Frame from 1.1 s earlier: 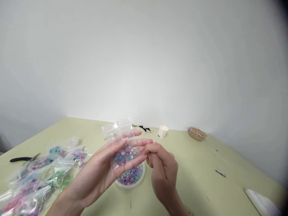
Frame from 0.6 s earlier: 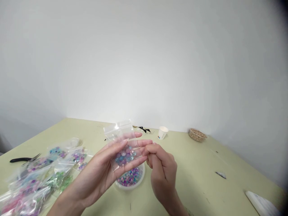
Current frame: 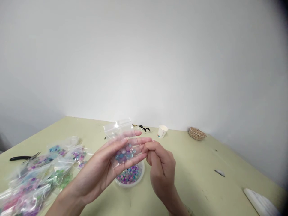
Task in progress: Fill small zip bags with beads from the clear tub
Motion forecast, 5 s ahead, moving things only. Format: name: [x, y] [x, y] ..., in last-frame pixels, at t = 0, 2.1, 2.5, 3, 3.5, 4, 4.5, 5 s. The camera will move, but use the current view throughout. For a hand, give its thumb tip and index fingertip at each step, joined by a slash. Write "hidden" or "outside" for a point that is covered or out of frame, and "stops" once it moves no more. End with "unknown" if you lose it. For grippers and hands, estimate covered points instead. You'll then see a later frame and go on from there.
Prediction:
clear zip bag of blue and purple beads: [122, 145] [115, 141] [130, 153] [132, 155] [128, 158] [131, 152] [133, 153] [131, 157]
left hand: [128, 139]/[138, 133] [133, 145]/[126, 144] [145, 154]/[135, 159] [144, 158]/[139, 171] [147, 154]/[136, 180] [144, 156]/[144, 159] [145, 158]/[144, 165] [142, 145]/[149, 150]

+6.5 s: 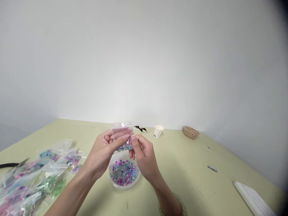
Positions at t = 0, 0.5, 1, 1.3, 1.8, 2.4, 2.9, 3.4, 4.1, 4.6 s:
clear zip bag of blue and purple beads: [123, 137] [131, 149] [139, 154] [139, 159] [130, 176] outside outside outside outside outside
left hand: [130, 136]/[129, 130] [134, 140]/[136, 138] [138, 144]/[141, 140] [137, 148]/[141, 147] [125, 155]/[130, 158] [115, 215]/[116, 190] outside [19, 208]/[25, 187] [114, 155]/[114, 147] [105, 151]/[108, 148]
right hand: [131, 138]/[130, 146] [132, 137]/[127, 136] [142, 141]/[131, 140] [141, 149]/[134, 145] [136, 153]/[123, 153] [147, 158]/[126, 161] [149, 177]/[144, 178] [150, 177]/[144, 180] [145, 180]/[140, 189] [142, 181]/[138, 188]

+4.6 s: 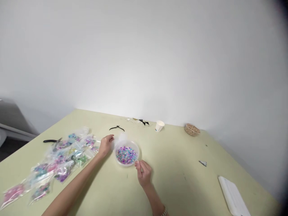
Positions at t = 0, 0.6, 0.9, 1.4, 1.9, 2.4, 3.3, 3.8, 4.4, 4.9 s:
small clear zip bag: [115, 141] [98, 151] [102, 155] [106, 162] [103, 170] [102, 174] [102, 173] [104, 171] stops
left hand: [113, 138]/[115, 136] [101, 142]/[106, 141] [105, 146]/[109, 147] [107, 149]/[109, 145] [101, 176]/[104, 168] [102, 178]/[108, 171] [98, 181]/[103, 172] [102, 174]/[107, 165] [99, 175]/[106, 165] [102, 174]/[102, 157]
right hand: [139, 162]/[135, 166] [117, 181]/[116, 181] [103, 163]/[103, 168] [104, 165]/[105, 172] [104, 167]/[101, 176] [104, 169]/[100, 181] [100, 176]/[97, 186] [106, 170]/[107, 179] [104, 176]/[103, 184] [107, 172]/[106, 180]

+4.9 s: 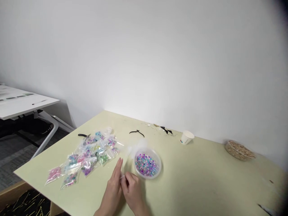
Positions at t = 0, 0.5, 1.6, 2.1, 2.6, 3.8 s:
small clear zip bag: [123, 174] [124, 173] [129, 154] [130, 151] [129, 150] [131, 153]
left hand: [120, 177]/[121, 159] [121, 183]/[128, 169] [131, 157]/[131, 145] [133, 153]/[132, 143] [133, 152]/[131, 143] [135, 156]/[134, 145]
right hand: [125, 176]/[123, 185] [123, 175]/[122, 183] [146, 159]/[142, 158] [141, 148]/[139, 147] [142, 150]/[140, 150] [140, 151]/[137, 153]

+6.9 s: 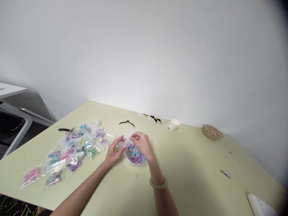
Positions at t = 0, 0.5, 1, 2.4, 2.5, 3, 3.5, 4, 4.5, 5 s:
right hand: [130, 138]/[129, 140] [134, 146]/[132, 146] [136, 150]/[134, 152] [133, 140]/[131, 141] [128, 139]/[126, 140] [138, 145]/[136, 145] [138, 147]/[135, 149] [134, 143]/[132, 144] [132, 141]/[131, 142] [134, 148]/[133, 149]

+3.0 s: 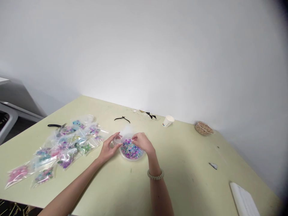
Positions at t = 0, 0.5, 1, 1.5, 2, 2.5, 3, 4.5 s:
right hand: [133, 141]/[131, 141] [133, 143]/[130, 145] [129, 139]/[127, 140] [127, 137]/[126, 138] [128, 144]/[128, 145] [120, 137]/[119, 138] [127, 149]/[126, 149] [120, 138]/[117, 140]

